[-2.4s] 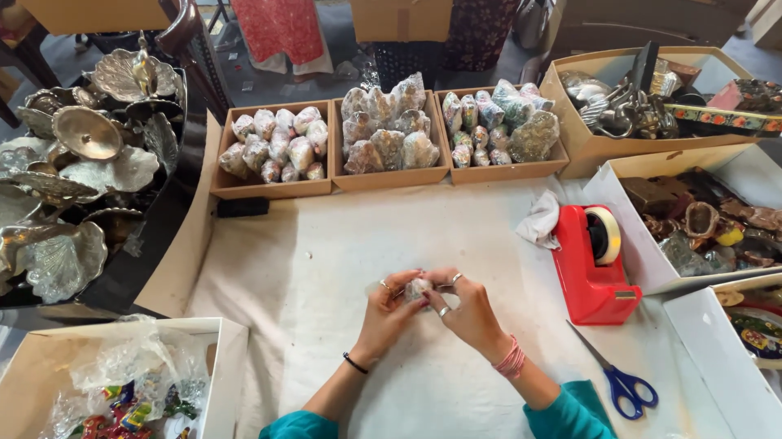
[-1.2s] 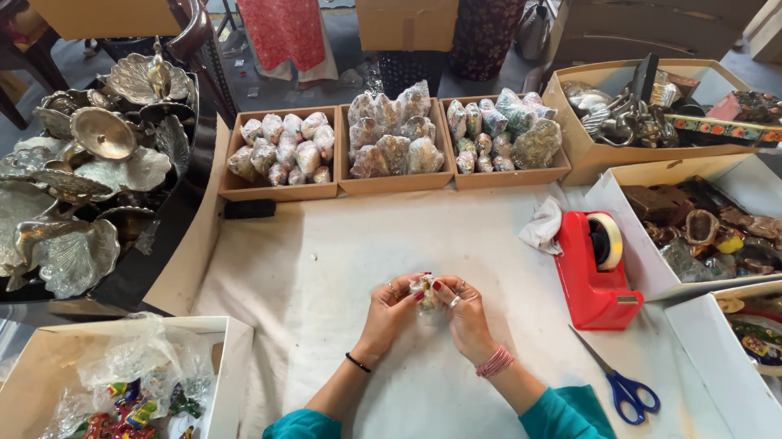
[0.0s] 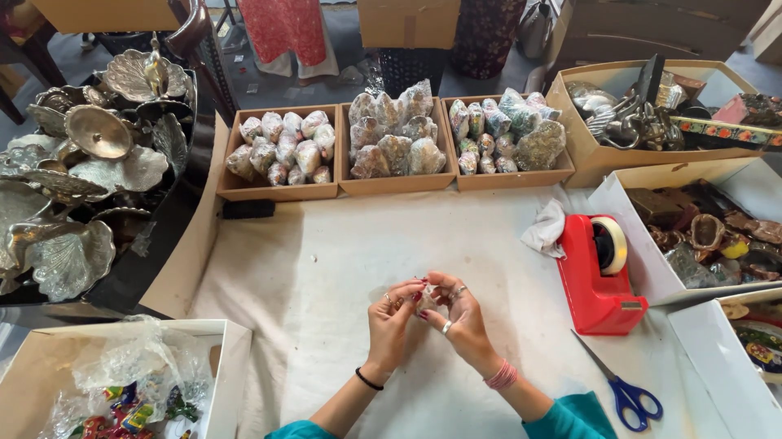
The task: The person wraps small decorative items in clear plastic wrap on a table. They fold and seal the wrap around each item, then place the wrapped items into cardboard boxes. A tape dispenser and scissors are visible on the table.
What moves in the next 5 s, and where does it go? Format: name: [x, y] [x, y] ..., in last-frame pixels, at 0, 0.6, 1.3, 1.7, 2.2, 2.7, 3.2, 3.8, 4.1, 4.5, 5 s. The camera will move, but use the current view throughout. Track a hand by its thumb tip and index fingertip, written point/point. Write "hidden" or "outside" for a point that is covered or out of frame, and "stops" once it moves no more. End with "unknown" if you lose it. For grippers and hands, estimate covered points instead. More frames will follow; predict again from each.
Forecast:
small plastic-wrapped figurine: [428, 299] [423, 304] [434, 304] [435, 304] [433, 302] [429, 307] [430, 314] [430, 320] [434, 320] [436, 296] [446, 298]
left hand: [413, 294]/[423, 287] [401, 300]/[427, 277] [421, 297]/[427, 292] [421, 297]/[431, 288] [424, 290]/[428, 285] [421, 292]/[428, 289] [422, 295]/[430, 294] [420, 302]/[425, 301] [420, 304]/[421, 301] [423, 293]/[423, 286] [433, 298]/[433, 290]
right hand: [424, 314]/[430, 277] [435, 294]/[432, 288] [439, 293]/[438, 288] [438, 295]/[437, 286] [443, 287]/[440, 286] [435, 294]/[447, 288] [438, 293]/[450, 286] [431, 299]/[447, 294] [450, 281]/[459, 265] [691, 272]/[689, 267] [636, 289]/[641, 286]

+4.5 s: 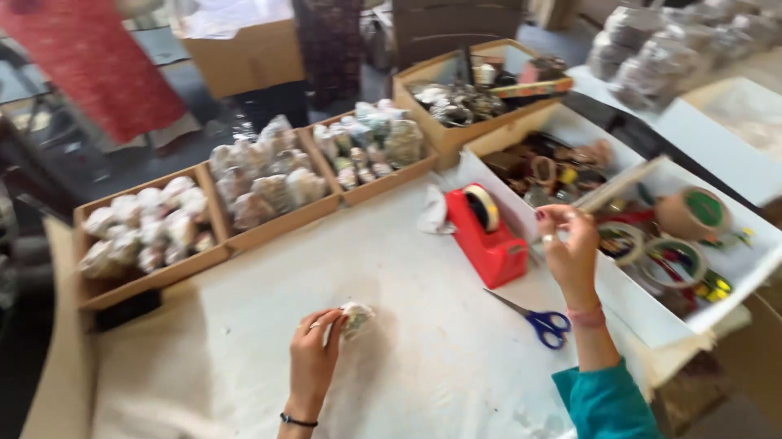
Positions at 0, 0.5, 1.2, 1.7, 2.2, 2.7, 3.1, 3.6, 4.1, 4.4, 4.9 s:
left hand: [342, 320]/[340, 313] [353, 321]/[350, 313] [354, 321]/[352, 314] [363, 324]/[359, 315] [366, 330]/[361, 320] [373, 332]/[347, 322] [373, 334]/[360, 313] [368, 337]/[368, 320] [359, 323]/[359, 314] [352, 324]/[355, 313] [349, 322]/[329, 303]
right hand: [541, 217]/[540, 213] [516, 243]/[519, 239] [525, 265]/[524, 265] [424, 304]/[420, 306] [371, 318]/[372, 320] [381, 319]/[390, 317] [378, 324]/[386, 322] [380, 321]/[388, 321] [372, 322]/[379, 309] [372, 321]/[375, 293] [366, 317]/[355, 306]

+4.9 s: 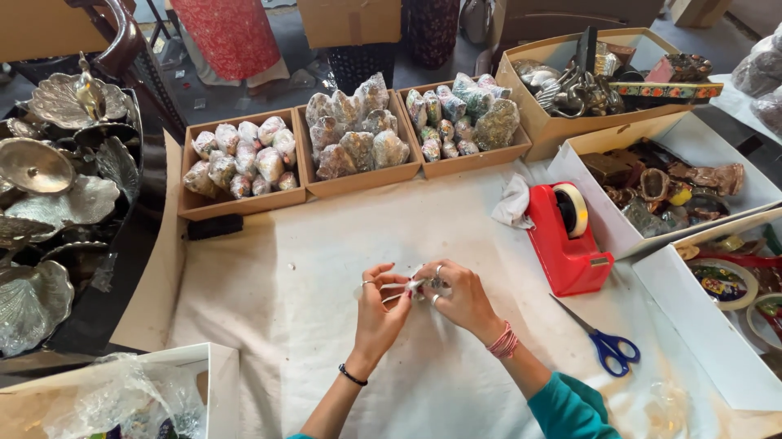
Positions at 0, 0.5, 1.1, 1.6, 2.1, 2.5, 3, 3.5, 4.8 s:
small plastic-wrapped figurine: [428, 283] [409, 274] [400, 279] [394, 287] [409, 287] [409, 297] [407, 299] [404, 301] [408, 292]
left hand: [408, 291]/[392, 268] [410, 290]/[404, 273] [407, 290]/[411, 276] [395, 292]/[399, 269] [409, 295]/[402, 276] [402, 295]/[409, 284] [399, 291]/[403, 282] [391, 288]/[403, 287] [402, 291]/[411, 279]
right hand: [426, 290]/[417, 277] [433, 271]/[430, 265] [421, 289]/[417, 271] [418, 289]/[421, 278] [426, 286]/[423, 288] [426, 289]/[424, 292] [422, 289]/[420, 292] [417, 295]/[416, 286] [427, 294]/[413, 287]

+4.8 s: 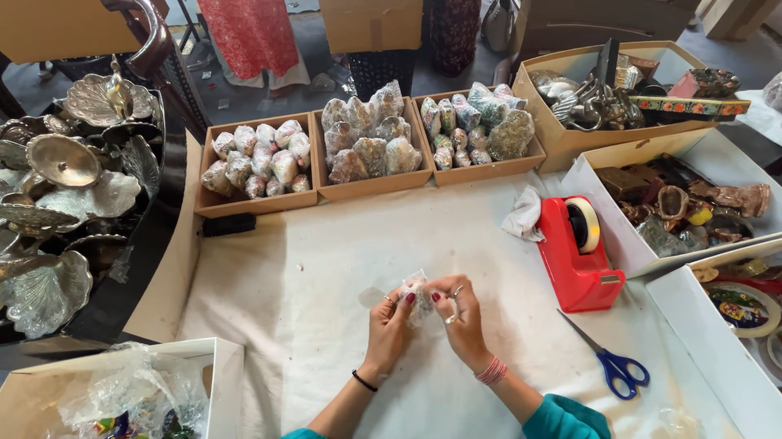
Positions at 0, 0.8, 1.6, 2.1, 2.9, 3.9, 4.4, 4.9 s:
small plastic-wrapped figurine: [415, 298] [421, 308] [416, 316] [419, 318] [420, 315] [417, 316] [422, 321] [418, 316]
left hand: [410, 296]/[420, 284] [413, 301]/[419, 293] [414, 304]/[405, 283] [409, 306]/[415, 291] [418, 309]/[413, 304] [409, 299]/[422, 304] [411, 298]/[430, 314] [416, 303]/[426, 310]
right hand: [434, 300]/[420, 293] [435, 300]/[432, 294] [429, 309]/[414, 290] [443, 305]/[424, 299] [430, 305]/[427, 301] [437, 303]/[444, 288] [438, 303]/[431, 299] [435, 307]/[435, 303]

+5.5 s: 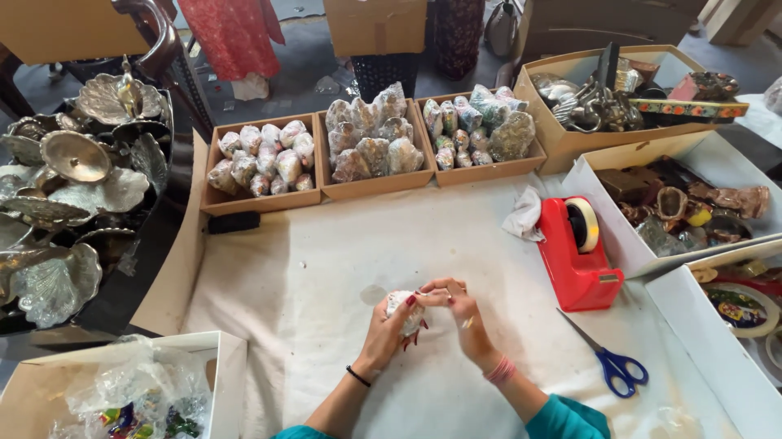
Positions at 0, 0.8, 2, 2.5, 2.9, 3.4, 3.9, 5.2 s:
small plastic-wrapped figurine: [406, 311] [408, 310] [406, 307] [407, 313] [400, 303] [384, 288] [385, 291] [392, 294]
left hand: [411, 300]/[418, 304] [423, 310]/[417, 310] [418, 308]/[418, 309] [406, 294]/[411, 305] [401, 289]/[407, 297] [383, 277]/[386, 278] [386, 279]/[389, 281] [393, 286]/[397, 281]
right hand: [441, 304]/[419, 298] [428, 308]/[417, 292] [433, 314]/[417, 304] [430, 319]/[415, 305] [440, 304]/[448, 295] [621, 256]/[618, 253] [630, 267]/[619, 274] [418, 282]/[414, 289]

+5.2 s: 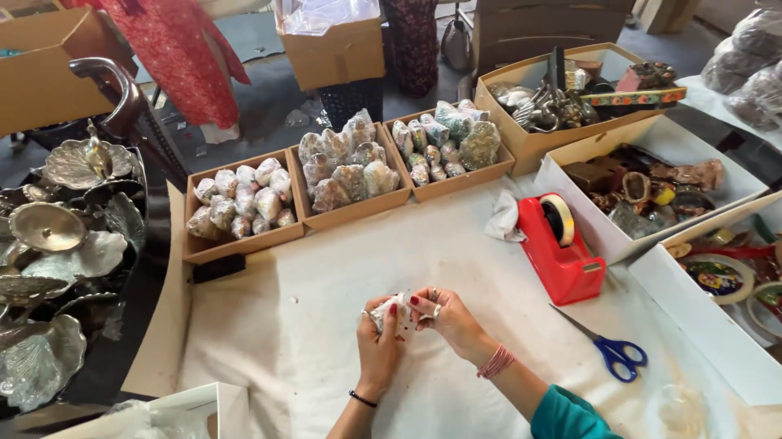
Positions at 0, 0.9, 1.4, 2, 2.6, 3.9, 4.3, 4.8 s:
small plastic-wrapped figurine: [391, 315] [399, 314] [397, 311] [406, 312] [407, 313] [409, 301] [414, 300] [414, 306]
left hand: [392, 306]/[394, 301] [401, 310]/[400, 296] [394, 308]/[400, 298] [389, 306]/[404, 304] [386, 305]/[405, 287] [396, 312]/[396, 298] [405, 315]/[389, 292] [391, 309]/[390, 292]
right hand: [415, 298]/[412, 306] [415, 308]/[415, 320] [405, 312]/[410, 331] [413, 309]/[417, 291] [414, 307]/[414, 295] [426, 319]/[430, 283] [427, 309]/[426, 287] [425, 313]/[422, 289]

